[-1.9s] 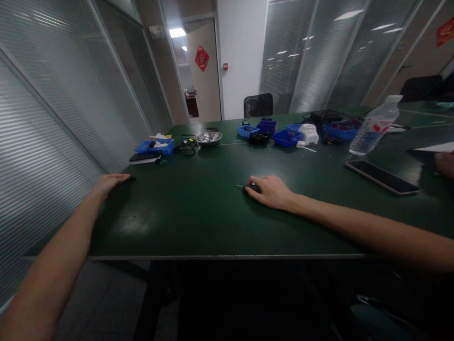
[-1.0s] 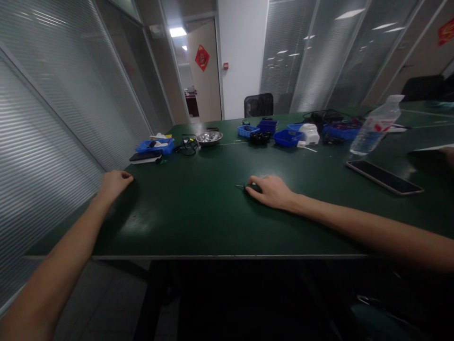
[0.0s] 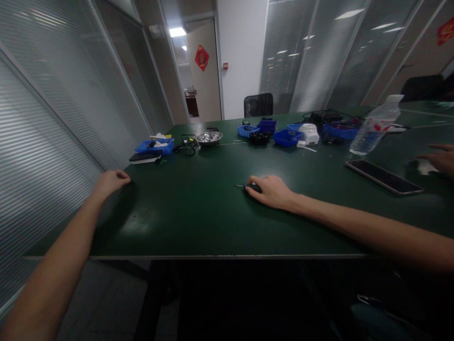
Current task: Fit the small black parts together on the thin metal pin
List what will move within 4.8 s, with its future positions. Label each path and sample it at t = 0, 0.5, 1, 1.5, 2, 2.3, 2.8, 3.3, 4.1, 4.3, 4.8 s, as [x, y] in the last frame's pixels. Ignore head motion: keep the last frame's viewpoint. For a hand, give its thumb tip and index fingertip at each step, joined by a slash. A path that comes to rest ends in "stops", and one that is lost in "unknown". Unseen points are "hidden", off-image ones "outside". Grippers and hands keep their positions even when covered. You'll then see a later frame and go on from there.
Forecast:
small black oval part: [128, 181] [128, 178] [127, 178] [127, 177] [133, 178] [134, 178] [159, 172] [227, 194] stops
left hand: [130, 179]/[128, 180] [132, 180]/[128, 177] [131, 180]/[129, 179] [129, 179]/[128, 177] [132, 178]/[132, 178] [134, 179]/[132, 178] [165, 173]/[162, 173] [230, 197]/[229, 195] stops

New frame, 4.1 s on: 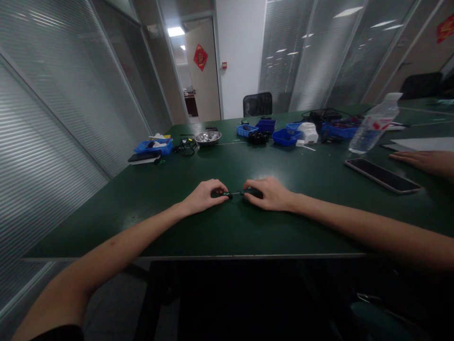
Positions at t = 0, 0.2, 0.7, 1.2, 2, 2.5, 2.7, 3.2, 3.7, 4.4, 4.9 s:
small black oval part: [223, 194] [223, 194] [223, 195] [225, 197] [227, 197] [224, 194] [224, 195] [228, 196] [225, 199] [215, 188] [216, 189]
left hand: [228, 198]/[228, 195] [228, 199]/[227, 195] [228, 199]/[228, 196] [230, 200]/[230, 198] [233, 202]/[234, 198] [227, 199]/[229, 196] [228, 199]/[230, 196] [232, 203]/[236, 188] [228, 203]/[227, 198] [218, 192]/[218, 188] [220, 196]/[221, 177]
right hand: [246, 196]/[244, 192] [247, 196]/[245, 192] [246, 197]/[244, 193] [245, 200]/[241, 195] [244, 199]/[241, 194] [245, 197]/[244, 193] [245, 198]/[243, 194] [244, 195]/[243, 190] [247, 187]/[249, 185] stops

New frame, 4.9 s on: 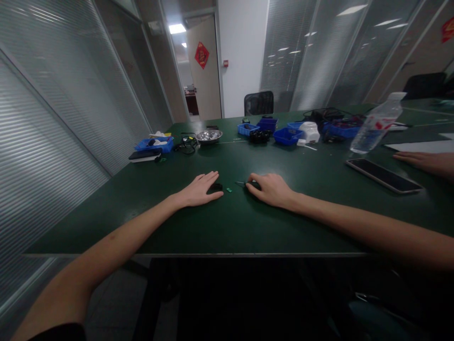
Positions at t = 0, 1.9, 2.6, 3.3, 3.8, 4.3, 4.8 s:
small black oval part: [216, 188] [121, 177] stops
left hand: [221, 195]/[222, 176] [123, 178]/[123, 175] [120, 178]/[122, 175] [116, 179]/[121, 175] [122, 177]/[123, 176] unknown

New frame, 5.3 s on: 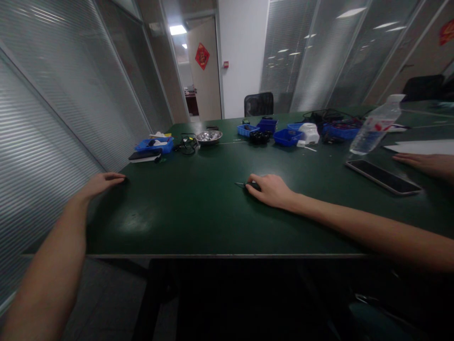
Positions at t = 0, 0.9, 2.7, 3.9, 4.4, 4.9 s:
small black oval part: [123, 179] [122, 179] [126, 175] [225, 193] stops
left hand: [128, 181]/[124, 179] [124, 180]/[122, 179] [127, 176]/[125, 177] [229, 198]/[229, 194] stops

